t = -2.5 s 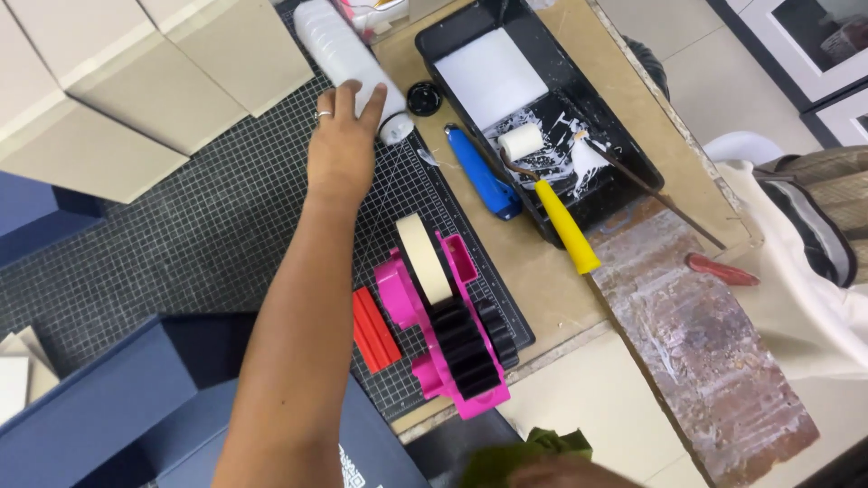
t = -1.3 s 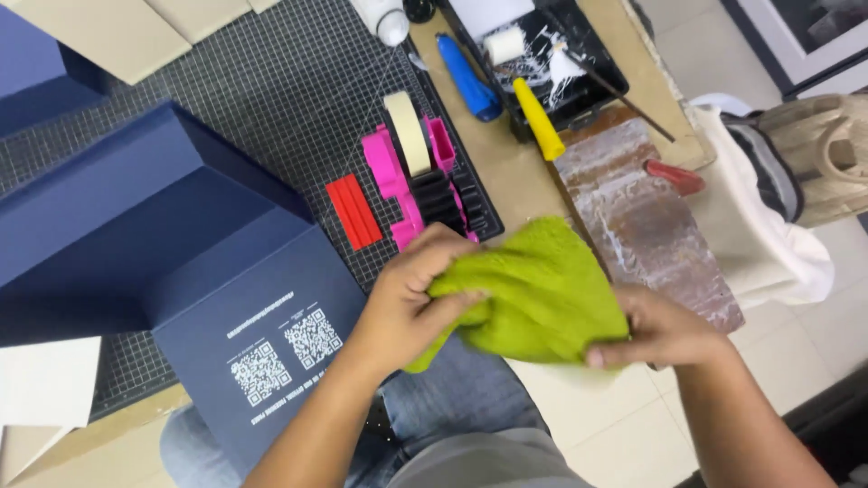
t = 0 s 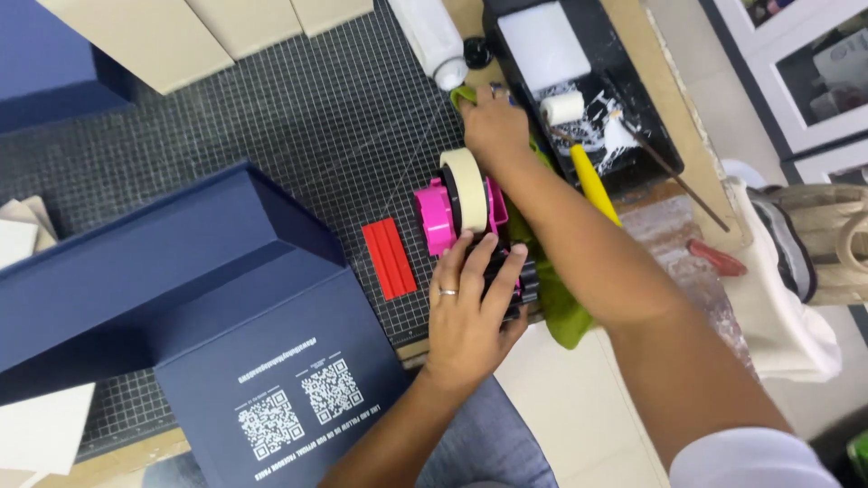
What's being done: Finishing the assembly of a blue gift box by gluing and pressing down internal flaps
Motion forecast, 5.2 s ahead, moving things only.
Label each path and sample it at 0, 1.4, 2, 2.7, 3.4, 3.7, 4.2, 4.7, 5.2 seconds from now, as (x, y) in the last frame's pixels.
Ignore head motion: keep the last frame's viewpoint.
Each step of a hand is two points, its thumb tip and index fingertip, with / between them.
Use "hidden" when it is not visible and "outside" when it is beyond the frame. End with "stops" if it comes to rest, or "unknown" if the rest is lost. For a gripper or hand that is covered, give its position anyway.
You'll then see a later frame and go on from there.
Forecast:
green cloth: (545, 258) (561, 243) (562, 209) (611, 417) (582, 433) (575, 422) (551, 403) (516, 408) (603, 471)
left hand: (520, 300)/(521, 249) (517, 302)/(510, 249) (513, 306)/(510, 255) (582, 487)/(631, 454) (566, 485)/(602, 459) (566, 472)/(580, 472) (558, 477)/(577, 456) (509, 470)/(526, 449) outside
right hand: (473, 116)/(465, 111) (496, 116)/(489, 120) (537, 116)/(516, 114) outside outside outside (588, 416)/(590, 422) (556, 414)/(560, 415) outside

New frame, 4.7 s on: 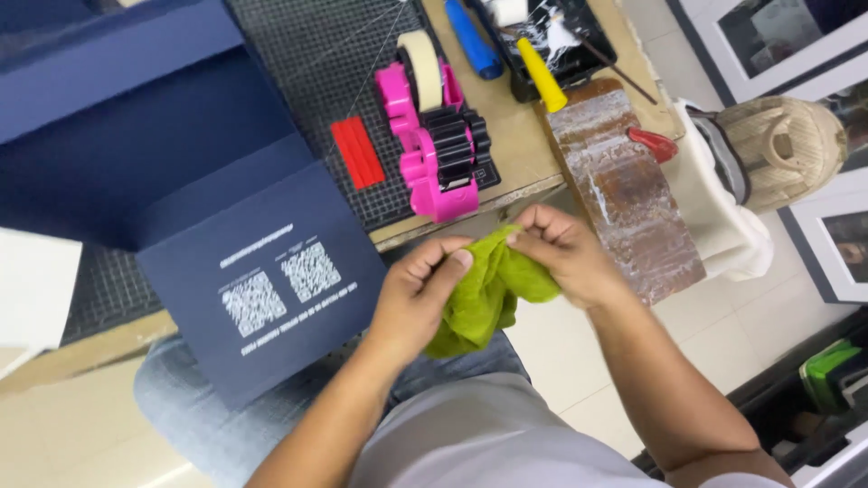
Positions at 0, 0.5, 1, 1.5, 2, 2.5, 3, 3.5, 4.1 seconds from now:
green cloth: (486, 287) (563, 321) (513, 305) (442, 343) (432, 346) stops
navy blue gift box with QR codes: (197, 183) (197, 183) (197, 183) (197, 183) (212, 198) (225, 199) stops
left hand: (468, 256)/(482, 243) (468, 413)/(435, 386) (417, 395)/(393, 382) (363, 375)/(363, 335) (214, 273)/(192, 243) (209, 251)/(174, 230) (207, 246)/(173, 226) stops
right hand: (511, 232)/(514, 234) (672, 275)/(643, 258) (604, 225)/(584, 218) (428, 268)/(432, 264) (274, 217)/(252, 200) (256, 224)/(253, 185) (255, 218)/(255, 182) (256, 211)/(251, 182) (256, 210)/(252, 183)

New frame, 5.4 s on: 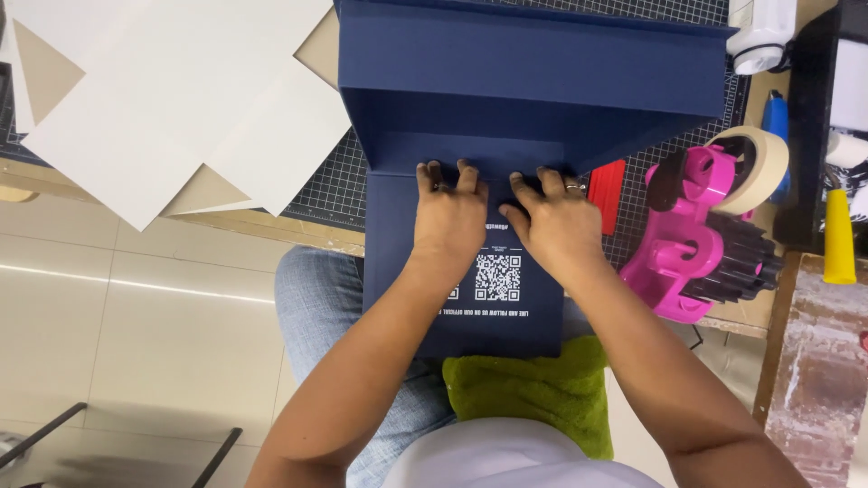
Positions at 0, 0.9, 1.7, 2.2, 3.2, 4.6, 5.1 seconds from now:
left hand: (471, 207)/(475, 184) (426, 200)/(436, 170) (407, 199)/(417, 168) (425, 182)/(437, 157) (413, 175)/(432, 160) stops
right hand: (507, 207)/(515, 178) (516, 199)/(525, 175) (508, 192)/(521, 167) (502, 191)/(520, 167) (507, 169)/(525, 158) (493, 168)/(503, 145) (478, 183)/(466, 155)

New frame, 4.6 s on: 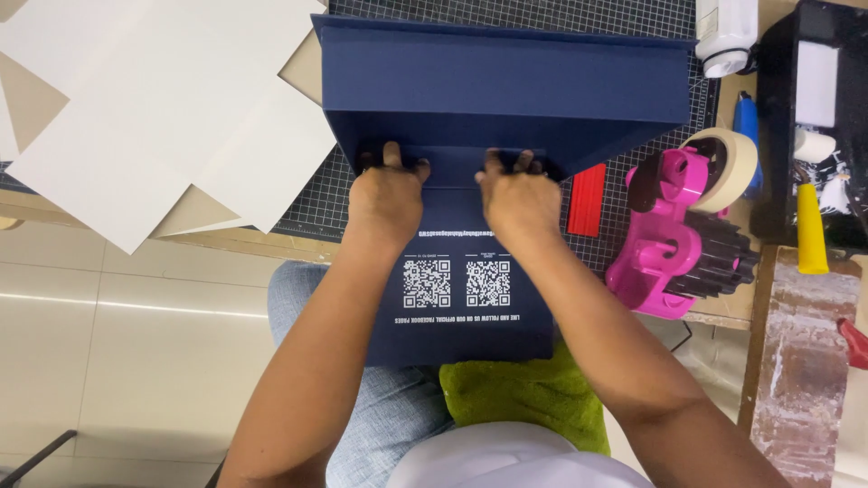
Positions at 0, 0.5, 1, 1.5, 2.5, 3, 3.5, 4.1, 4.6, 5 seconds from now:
left hand: (403, 186)/(427, 171) (403, 186)/(425, 168) (402, 186)/(425, 169) (404, 186)/(427, 171) (401, 190)/(424, 169) (409, 227)/(412, 185) (415, 219)/(432, 188) (427, 214)/(431, 188) (413, 213)/(433, 189) (401, 214)/(418, 185)
right hand: (479, 178)/(488, 156) (466, 193)/(453, 166) (455, 195)/(470, 169) (482, 184)/(491, 158) (494, 183)/(507, 160) (488, 189)/(507, 161) (486, 193)/(505, 161) (435, 218)/(441, 186) (481, 220)/(498, 189) (495, 212)/(515, 187)

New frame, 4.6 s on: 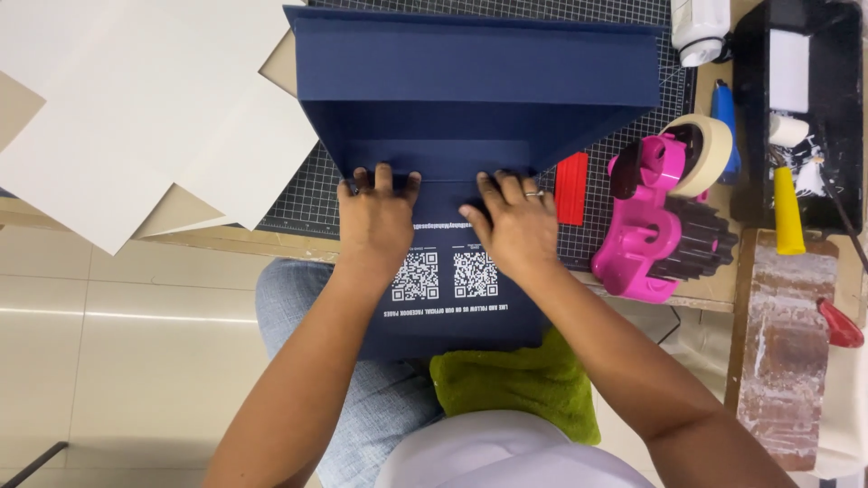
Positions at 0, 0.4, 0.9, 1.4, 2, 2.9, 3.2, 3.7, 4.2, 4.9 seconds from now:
left hand: (397, 207)/(417, 183) (385, 209)/(402, 180) (378, 208)/(395, 181) (377, 206)/(395, 180) (378, 205)/(396, 180) (379, 203)/(395, 181) stops
right hand: (464, 211)/(480, 180) (478, 203)/(497, 178) stops

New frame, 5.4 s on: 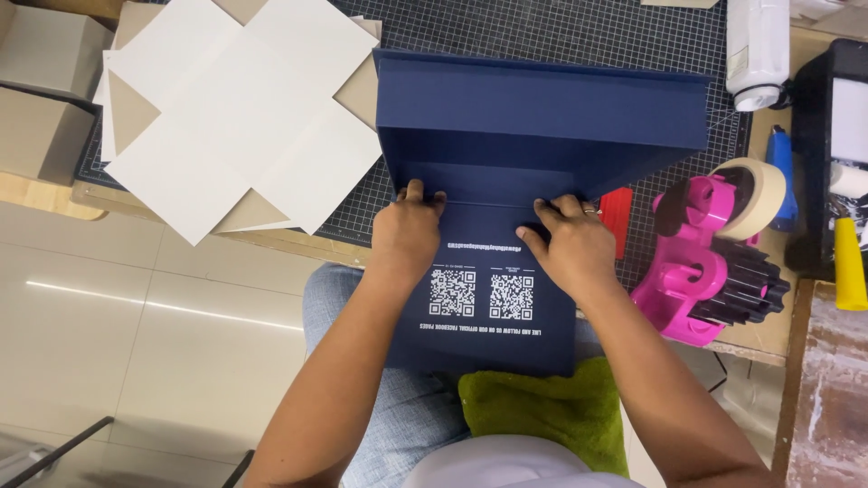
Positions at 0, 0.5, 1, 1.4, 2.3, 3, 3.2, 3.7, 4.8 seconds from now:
left hand: (428, 215)/(443, 200) (430, 211)/(443, 199) (429, 212)/(443, 199) (429, 212)/(443, 200) (427, 214)/(444, 200) (431, 214)/(442, 200) (442, 223)/(440, 204) (481, 231)/(478, 219) (472, 221)/(478, 204)
right hand: (523, 234)/(538, 206) (525, 234)/(538, 207) (522, 234)/(537, 206) (523, 233)/(536, 207) (525, 234)/(538, 205) (525, 234)/(538, 207) (524, 233)/(538, 206) (523, 233)/(538, 205) (502, 236)/(514, 206)

